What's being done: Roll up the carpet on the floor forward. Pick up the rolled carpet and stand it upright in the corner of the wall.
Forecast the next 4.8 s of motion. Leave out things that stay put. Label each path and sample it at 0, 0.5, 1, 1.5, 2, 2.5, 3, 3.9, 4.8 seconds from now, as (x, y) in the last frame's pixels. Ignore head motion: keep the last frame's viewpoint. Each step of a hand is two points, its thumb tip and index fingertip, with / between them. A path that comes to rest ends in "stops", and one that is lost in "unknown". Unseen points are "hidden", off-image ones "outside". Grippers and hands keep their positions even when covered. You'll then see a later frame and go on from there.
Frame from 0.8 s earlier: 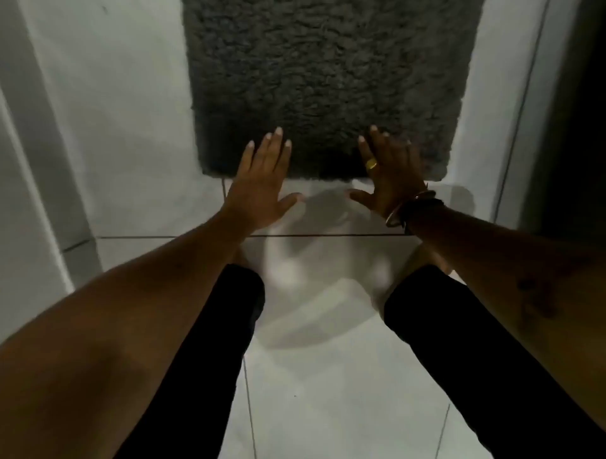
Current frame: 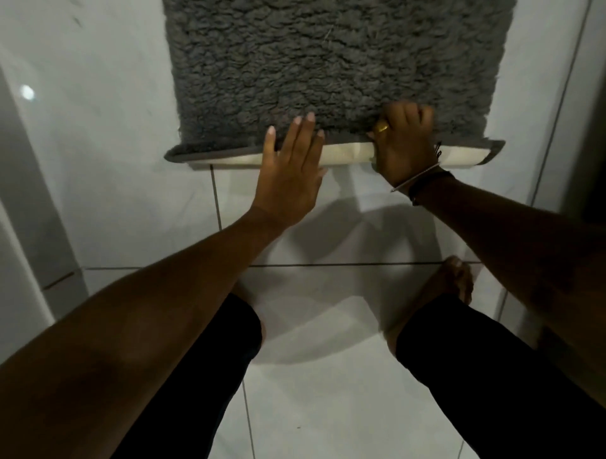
gray shaggy carpet with cream backing: (336, 80) (333, 52) outside outside outside outside outside hidden hidden
left hand: (319, 169)/(309, 132) (316, 77)/(303, 43) outside outside outside outside outside unknown
right hand: (382, 124)/(385, 123) (333, 116)/(354, 81) outside outside outside outside outside unknown

